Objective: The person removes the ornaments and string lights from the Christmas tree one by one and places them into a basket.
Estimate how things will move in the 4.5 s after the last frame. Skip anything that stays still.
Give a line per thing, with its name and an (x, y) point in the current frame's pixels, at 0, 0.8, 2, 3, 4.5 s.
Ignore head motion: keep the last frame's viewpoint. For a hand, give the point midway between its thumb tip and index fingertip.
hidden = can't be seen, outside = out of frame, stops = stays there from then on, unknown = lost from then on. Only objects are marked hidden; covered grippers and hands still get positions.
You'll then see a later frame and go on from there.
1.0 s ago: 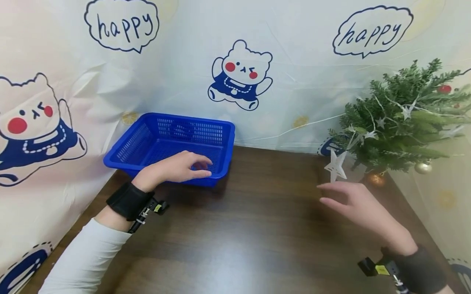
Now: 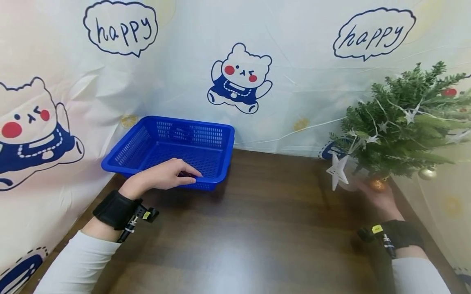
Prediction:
small potted Christmas tree: (400, 131) (398, 132) (360, 134) (321, 133) (303, 131)
white star ornament: (337, 171) (338, 171) (304, 177) (265, 174) (246, 172)
orange glitter ball ornament: (378, 185) (378, 186) (344, 191) (299, 193) (275, 192)
pale gold ball ornament: (428, 173) (427, 174) (390, 179) (335, 183) (306, 182)
right hand: (352, 183) (344, 178) (324, 184) (292, 187) (283, 187)

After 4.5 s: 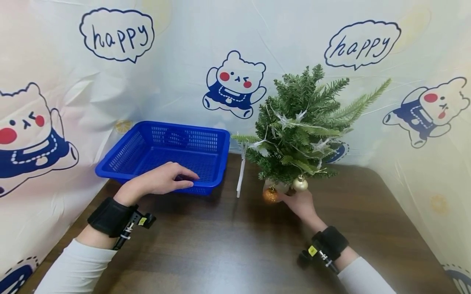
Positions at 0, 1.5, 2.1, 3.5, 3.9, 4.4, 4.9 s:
white star ornament: (241, 175) (242, 175) (240, 177) (231, 173) (229, 170) (226, 168) (222, 170)
left hand: (189, 181) (231, 143) (238, 150) (233, 134) (235, 129) (232, 126) (229, 125)
right hand: (278, 189) (321, 169) stops

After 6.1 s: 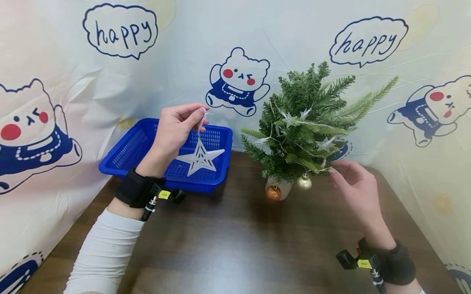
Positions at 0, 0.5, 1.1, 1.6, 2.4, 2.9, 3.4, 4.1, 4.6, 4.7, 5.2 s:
white star ornament: (200, 158) (193, 159) (188, 165) (179, 164) (176, 169) stops
left hand: (199, 109) (186, 116) (176, 131) (159, 136) (154, 154) (152, 155) (178, 144) (240, 172) (265, 185) (268, 186) (270, 186)

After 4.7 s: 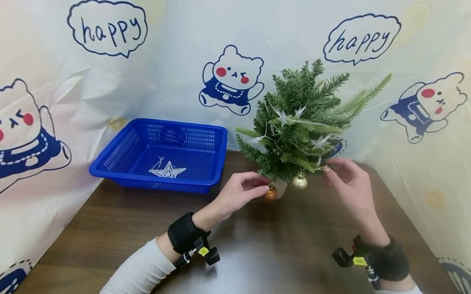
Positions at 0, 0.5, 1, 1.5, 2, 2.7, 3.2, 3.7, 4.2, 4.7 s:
orange glitter ball ornament: (270, 194) (269, 195) (267, 199) (265, 199) (267, 199) (267, 199) (264, 196) (253, 189) (231, 172) (213, 157)
left hand: (263, 186) (266, 186) (264, 186) (263, 183) (265, 182) (264, 176) (262, 174) (248, 166) (225, 150) (204, 136)

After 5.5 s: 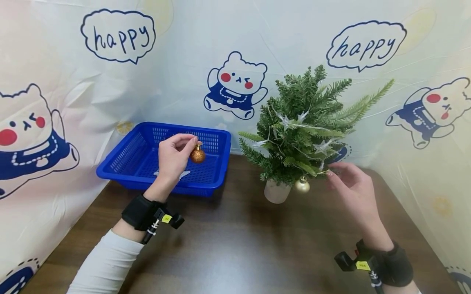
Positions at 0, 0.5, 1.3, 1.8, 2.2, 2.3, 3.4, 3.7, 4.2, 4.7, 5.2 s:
orange glitter ball ornament: (198, 155) (198, 161) (196, 166) (194, 171) (194, 176) (194, 176) (206, 177) stops
left hand: (189, 138) (189, 146) (189, 154) (189, 160) (190, 166) (190, 168) (190, 170) (200, 163) (228, 163) (260, 175) (290, 178)

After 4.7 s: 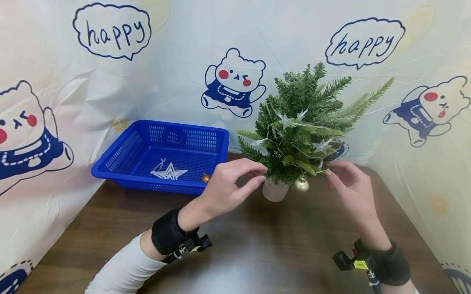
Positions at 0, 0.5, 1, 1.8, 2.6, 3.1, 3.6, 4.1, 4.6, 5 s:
pale gold ball ornament: (301, 185) (301, 185) (304, 186) (301, 184) (302, 181) (305, 182) (303, 181) (297, 177) (282, 171) (264, 163)
left hand: (259, 175) (290, 178) (299, 177) (298, 174) (300, 168) (302, 169) (298, 169) (292, 165) (277, 158) (258, 150)

